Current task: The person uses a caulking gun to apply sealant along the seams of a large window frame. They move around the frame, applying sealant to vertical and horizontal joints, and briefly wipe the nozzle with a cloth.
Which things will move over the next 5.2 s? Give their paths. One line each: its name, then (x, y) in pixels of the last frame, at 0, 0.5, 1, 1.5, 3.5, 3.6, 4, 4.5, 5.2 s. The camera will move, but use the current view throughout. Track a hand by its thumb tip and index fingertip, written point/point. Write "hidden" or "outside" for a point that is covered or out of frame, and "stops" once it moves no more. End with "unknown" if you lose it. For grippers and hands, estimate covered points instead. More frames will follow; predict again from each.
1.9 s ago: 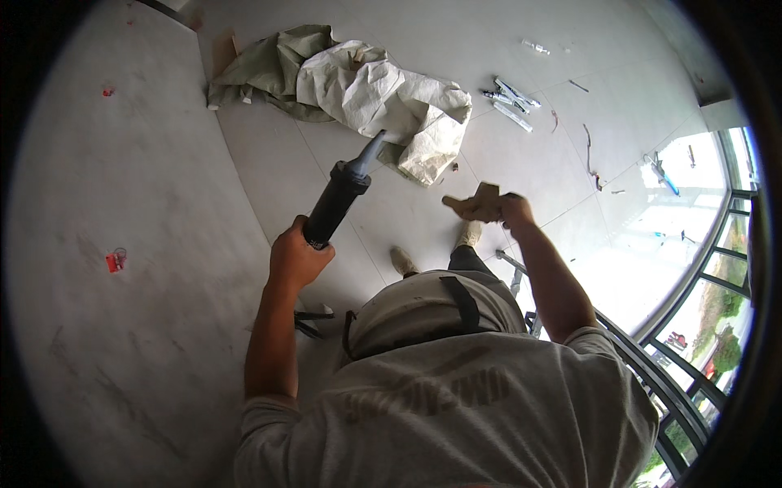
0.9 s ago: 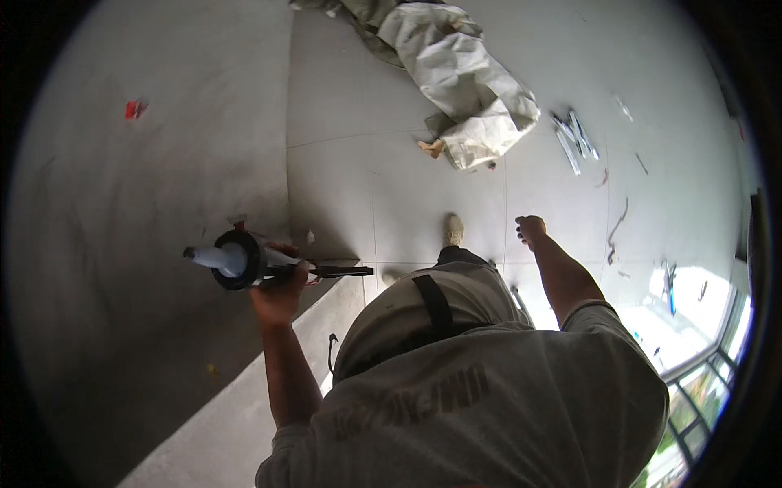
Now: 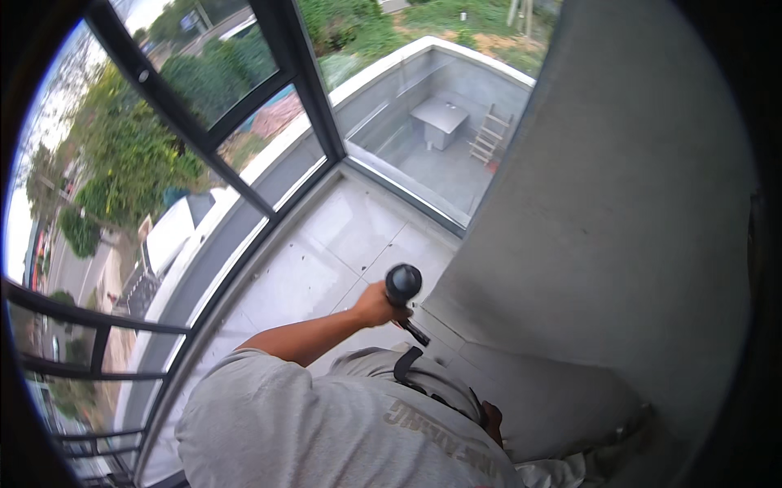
black caulking gun: (401, 301) (314, 256) (268, 199) (316, 144) (349, 94) (348, 92) (357, 87) (363, 82) (364, 60)
left hand: (408, 315)/(401, 306) (326, 260)/(319, 259) (279, 208)/(277, 190) (293, 132)/(298, 116) (338, 49)/(350, 56) (338, 49)/(349, 56) (335, 58)/(350, 61) (318, 62)/(337, 51) (322, 36)/(343, 24)
right hand: (484, 404)/(482, 407) (468, 360)/(473, 362) (398, 266)/(401, 271) (373, 195)/(363, 207) (332, 151)/(344, 146) (329, 150)/(343, 142) (335, 179)/(352, 164) (353, 186)/(361, 168) (347, 157)/(364, 141)

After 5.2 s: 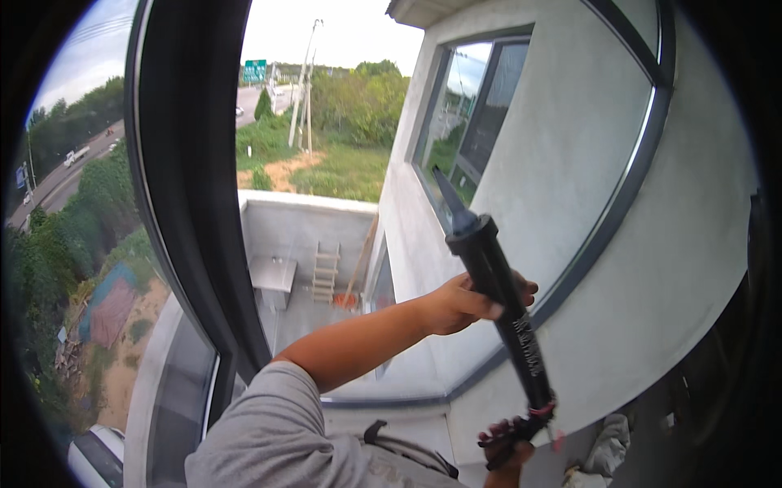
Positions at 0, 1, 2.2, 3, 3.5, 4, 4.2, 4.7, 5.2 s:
black caulking gun: (514, 327) outside outside outside (596, 32) (648, 102) (662, 128) (678, 158) (682, 171)
left hand: (497, 316)/(524, 279) outside outside outside outside (583, 7)/(612, 31) (613, 37)/(635, 60) (650, 85)/(663, 104) (663, 109)/(670, 124)
right hand: (524, 443)/(517, 417) (531, 123)/(559, 53) (491, 113)/(527, 40) (549, 173)/(587, 128) (612, 218)/(632, 198) (638, 250)/(648, 239) (646, 261)/(656, 253) (661, 262)/(668, 260) (665, 262)/(676, 257)

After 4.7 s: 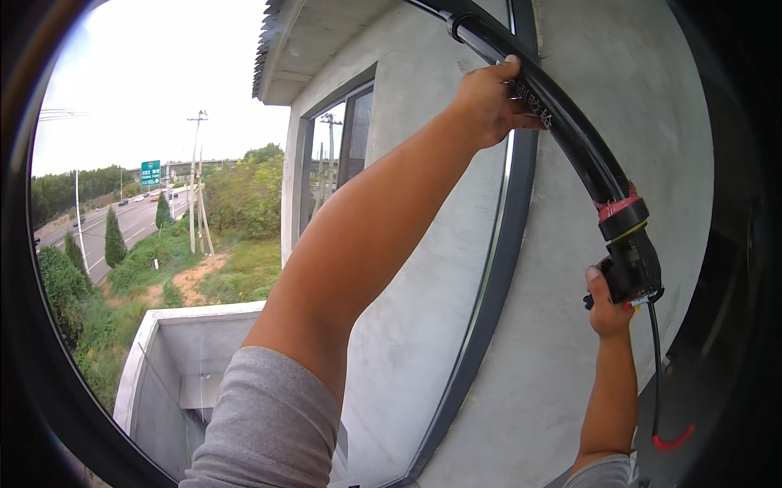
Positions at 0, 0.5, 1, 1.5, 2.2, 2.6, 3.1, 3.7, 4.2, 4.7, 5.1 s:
black caulking gun: (577, 134) (585, 149) (590, 156) (593, 157) (561, 176) (548, 175) (542, 156) (439, 139) (381, 137) (286, 154) (217, 213)
left hand: (513, 58)/(537, 76) (539, 87)/(552, 102) (550, 100)/(561, 113) (553, 100)/(560, 114) (556, 115)/(545, 128) (543, 121)/(533, 127) (536, 88)/(522, 98) (454, 44)/(446, 63) (411, 22)/(408, 44) (352, 4)/(358, 33) (163, 35)/(194, 62)
right hand: (594, 271)/(602, 264) (596, 265)/(608, 252) (599, 264)/(605, 262) (630, 277)/(608, 230) (574, 255)/(560, 222) (576, 256)/(562, 221) (568, 287)/(561, 247) (396, 401)/(346, 332) outside/(203, 318) outside/(127, 428) (361, 482)/(295, 413)

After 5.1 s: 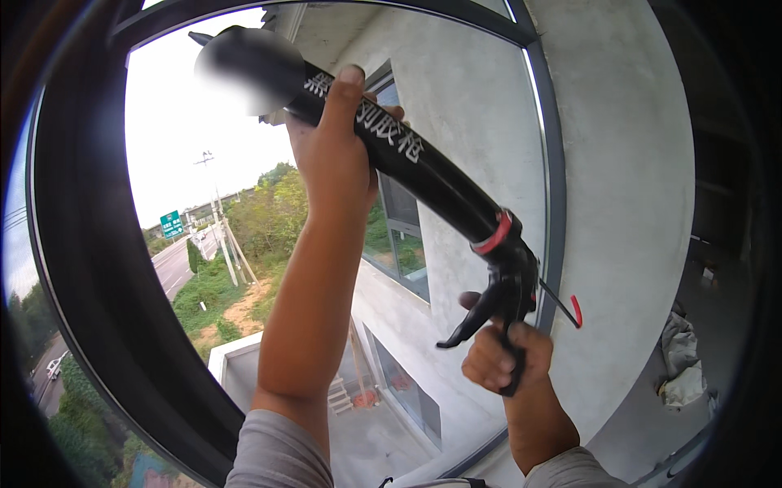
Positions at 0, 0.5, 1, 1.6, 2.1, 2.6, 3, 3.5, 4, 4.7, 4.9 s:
black caulking gun: (428, 173) (603, 212) (671, 215) (640, 85) (607, 46) (606, 44) (596, 26) (595, 29) (611, 89) (607, 198) (606, 229)
left hand: (350, 75)/(345, 93) (566, 115)/(567, 131) (643, 139)/(634, 149) (607, 48)/(618, 58) (571, 21)/(587, 29) (568, 17)/(584, 24) (553, 5)/(570, 8) (555, 12)/(572, 14) (571, 67)/(589, 71) (584, 154)/(589, 164) (587, 184)/(591, 192)
right hand: (520, 327)/(467, 298) (619, 373)/(593, 326) (700, 359)/(679, 311) (691, 188)/(676, 153) (653, 115)/(637, 99) (649, 107)/(634, 96) (637, 56)/(626, 64) (643, 65)/(645, 80) (659, 166)/(659, 171) (623, 305)/(634, 298) (609, 341)/(621, 332)

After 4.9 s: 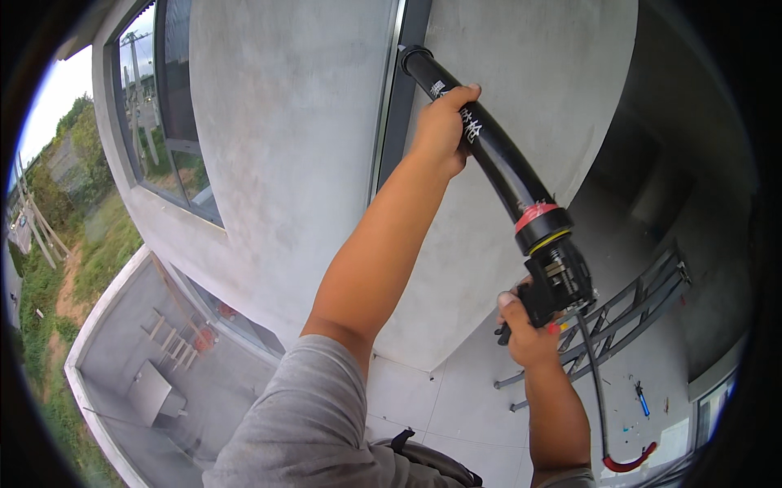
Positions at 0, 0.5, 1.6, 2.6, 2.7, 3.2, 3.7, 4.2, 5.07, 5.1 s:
black caulking gun: (499, 155) (463, 230) (442, 257) (396, 336) (392, 345) (384, 358) (378, 376) (377, 387) (382, 383) (382, 382)
left hand: (473, 89)/(470, 99) (453, 168)/(452, 172) (446, 193)/(439, 201) (405, 298)/(400, 296) (404, 303)/(397, 302) (393, 326)/(386, 325) (387, 345)/(382, 345) (382, 359)/(379, 361) stops
right hand: (503, 300)/(516, 287) (458, 345)/(470, 341) (442, 359)/(453, 329) (400, 401)/(406, 392) (396, 409)/(403, 401) (395, 406)/(398, 405) (390, 422)/(392, 421) (391, 427)/(390, 430) (398, 424)/(397, 414) (399, 424)/(397, 414)

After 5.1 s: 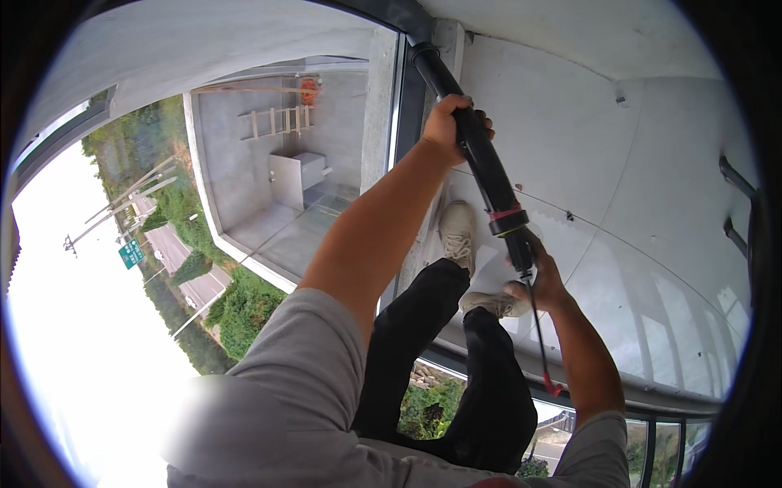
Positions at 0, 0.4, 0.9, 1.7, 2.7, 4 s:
black caulking gun: (483, 159) (486, 143) (468, 166) (462, 179) (284, 398) outside
left hand: (468, 101)/(471, 107) (456, 82)/(467, 98) (470, 113)/(450, 119) (463, 115)/(441, 124) (291, 184)/(292, 162) unknown
right hand: (509, 281)/(517, 238) (478, 270)/(481, 271) (480, 267)/(465, 231) (471, 305)/(452, 298) outside outside/(417, 486)

